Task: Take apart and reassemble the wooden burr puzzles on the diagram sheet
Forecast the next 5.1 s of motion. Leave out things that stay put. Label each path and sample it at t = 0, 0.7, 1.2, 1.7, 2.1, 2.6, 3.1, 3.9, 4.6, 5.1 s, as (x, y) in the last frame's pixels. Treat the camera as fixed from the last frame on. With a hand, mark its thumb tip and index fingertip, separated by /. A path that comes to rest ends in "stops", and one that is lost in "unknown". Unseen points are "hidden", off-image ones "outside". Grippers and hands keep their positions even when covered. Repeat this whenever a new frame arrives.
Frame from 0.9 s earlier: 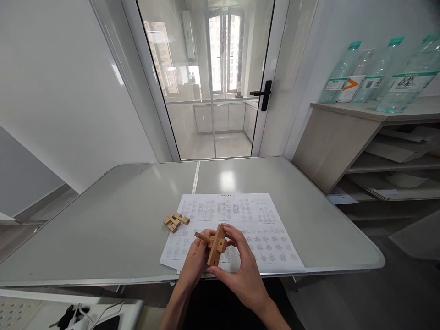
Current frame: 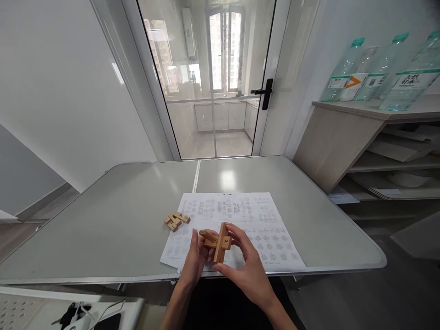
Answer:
dark wooden burr puzzle: (219, 242) (220, 244) (233, 232) (264, 200) (266, 199) (270, 195) stops
left hand: (198, 227)/(218, 236) (207, 232)/(219, 237) (209, 230)/(219, 229) (219, 235)/(222, 232) (219, 235)/(223, 232) (217, 235)/(221, 236) (189, 222)/(170, 208) (190, 220)/(176, 208) (189, 222)/(183, 207) (187, 219)/(180, 207)
right hand: (218, 263)/(226, 226) (215, 266)/(225, 227) (229, 247)/(238, 217) (257, 205)/(268, 192) (260, 206)/(276, 191) (258, 231)/(255, 229) (257, 232)/(254, 235) stops

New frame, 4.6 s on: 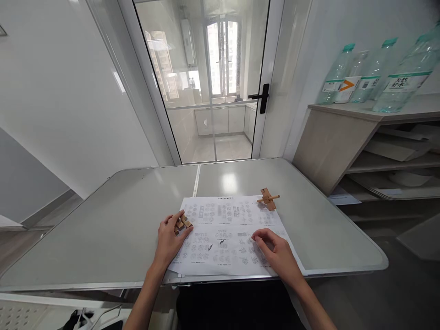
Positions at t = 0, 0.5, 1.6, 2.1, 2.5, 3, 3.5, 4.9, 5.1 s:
light wooden burr puzzle: (182, 224) (181, 223) (242, 243) (239, 242) (239, 241) (239, 240) (238, 239) (240, 246) (240, 246)
left hand: (189, 226)/(183, 212) (188, 224)/(180, 211) (251, 257)/(248, 228) (241, 262)/(235, 231) (237, 256)/(233, 231) (235, 253)/(229, 228) (234, 251)/(227, 227) (246, 264)/(240, 235) (246, 266)/(240, 235)
right hand: (256, 236)/(253, 240) (255, 236)/(253, 239) (256, 235)/(253, 238) (247, 247)/(248, 241) (245, 251)/(250, 247) (246, 248)/(249, 243) (248, 245)/(249, 242) (249, 249)/(245, 243) (249, 249)/(245, 243)

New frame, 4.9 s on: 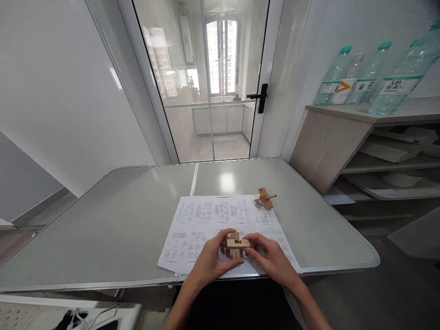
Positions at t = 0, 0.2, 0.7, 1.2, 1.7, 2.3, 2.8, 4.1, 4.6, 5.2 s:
light wooden burr puzzle: (236, 245) (236, 245) (236, 246) (236, 247) (236, 247) (236, 248) (236, 248) (227, 235) (224, 232) (227, 235)
light notched wooden puzzle piece: (236, 241) (236, 241) (236, 241) (236, 241) (236, 241) (236, 241) (236, 241) (236, 241) (237, 242) (246, 238)
left hand: (242, 262)/(237, 233) (242, 264)/(237, 234) (241, 261)/(239, 235) (238, 254)/(240, 234) (234, 246)/(240, 239) (236, 248)/(240, 241) (236, 248)/(239, 242) (235, 250)/(228, 227) (232, 246)/(222, 222) (234, 250)/(225, 223)
right hand: (246, 247)/(241, 242) (246, 248)/(242, 242) (246, 249)/(242, 242) (245, 250)/(242, 244) (245, 251)/(242, 245) (245, 251)/(243, 247) (246, 251)/(242, 248) (244, 248)/(243, 240) (241, 252)/(239, 245) (246, 247)/(249, 235)

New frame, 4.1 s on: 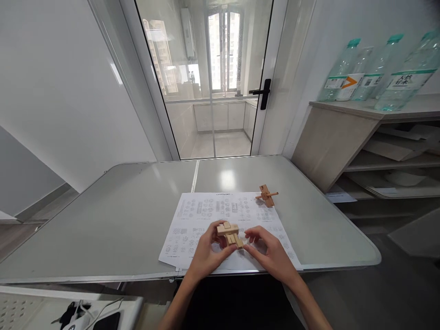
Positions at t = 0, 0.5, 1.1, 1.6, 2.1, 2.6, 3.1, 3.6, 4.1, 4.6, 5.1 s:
light wooden burr puzzle: (228, 231) (224, 229) (227, 231) (228, 232) (228, 232) (227, 232) (226, 235) (235, 248) stops
light notched wooden puzzle piece: (238, 241) (238, 239) (247, 235) (252, 236) (260, 226) (253, 233) (240, 250) (244, 254) hidden hidden hidden
left hand: (236, 246)/(228, 224) (233, 242)/(223, 218) (235, 246)/(226, 220) (236, 248)/(228, 221) (236, 248)/(228, 221) (235, 248)/(226, 220) (237, 254)/(227, 224) (242, 271)/(240, 234) (245, 278)/(244, 241) (245, 278)/(244, 242) (243, 277)/(242, 239)
right hand: (245, 244)/(244, 237) (241, 248)/(239, 241) (246, 243)/(249, 232) (250, 234)/(250, 240) (258, 228)/(252, 221) (255, 238)/(256, 245) (244, 244)/(242, 268) (243, 245)/(254, 276) (241, 249)/(254, 279) (240, 251)/(251, 283) (248, 251)/(244, 242)

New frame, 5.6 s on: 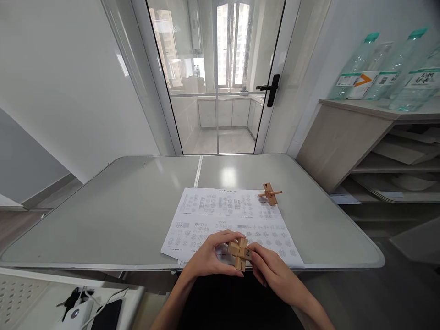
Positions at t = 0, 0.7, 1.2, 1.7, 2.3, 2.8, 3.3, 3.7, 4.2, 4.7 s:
light wooden burr puzzle: (241, 253) (261, 226) (279, 212) stops
left hand: (245, 279)/(247, 240) (240, 254)/(239, 222) (239, 249)/(242, 231) (238, 240)/(239, 234) (237, 237)/(239, 234) stops
right hand: (250, 250)/(251, 268) (267, 228)/(261, 243) (278, 211)/(277, 217) (259, 231)/(255, 241) (257, 233)/(254, 243) stops

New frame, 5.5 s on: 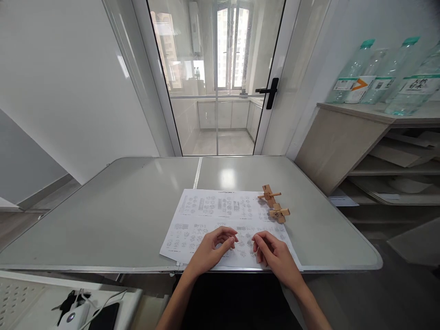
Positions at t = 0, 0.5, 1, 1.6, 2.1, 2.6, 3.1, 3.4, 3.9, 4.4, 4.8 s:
dark wooden burr puzzle: (269, 195) (269, 195) (269, 195) (269, 195) (263, 191) (240, 227) (232, 235) (231, 237) (232, 239) stops
left hand: (236, 238)/(239, 235) (236, 238)/(239, 236) (236, 238)/(239, 236) (235, 238)/(238, 236) (235, 239)/(238, 236) (237, 245)/(233, 220) (241, 251)/(232, 215) (242, 254)/(234, 220) (244, 261)/(237, 224) (246, 263)/(236, 223) (248, 266)/(241, 225)
right hand: (256, 236)/(253, 246) (255, 235)/(252, 246) (284, 202)/(284, 200) (272, 194)/(272, 195) (271, 191)/(266, 191) (252, 228)/(248, 226) (244, 240)/(238, 234) (244, 239)/(237, 236) (242, 235)/(239, 238) (243, 237)/(240, 237) (240, 242)/(238, 235)

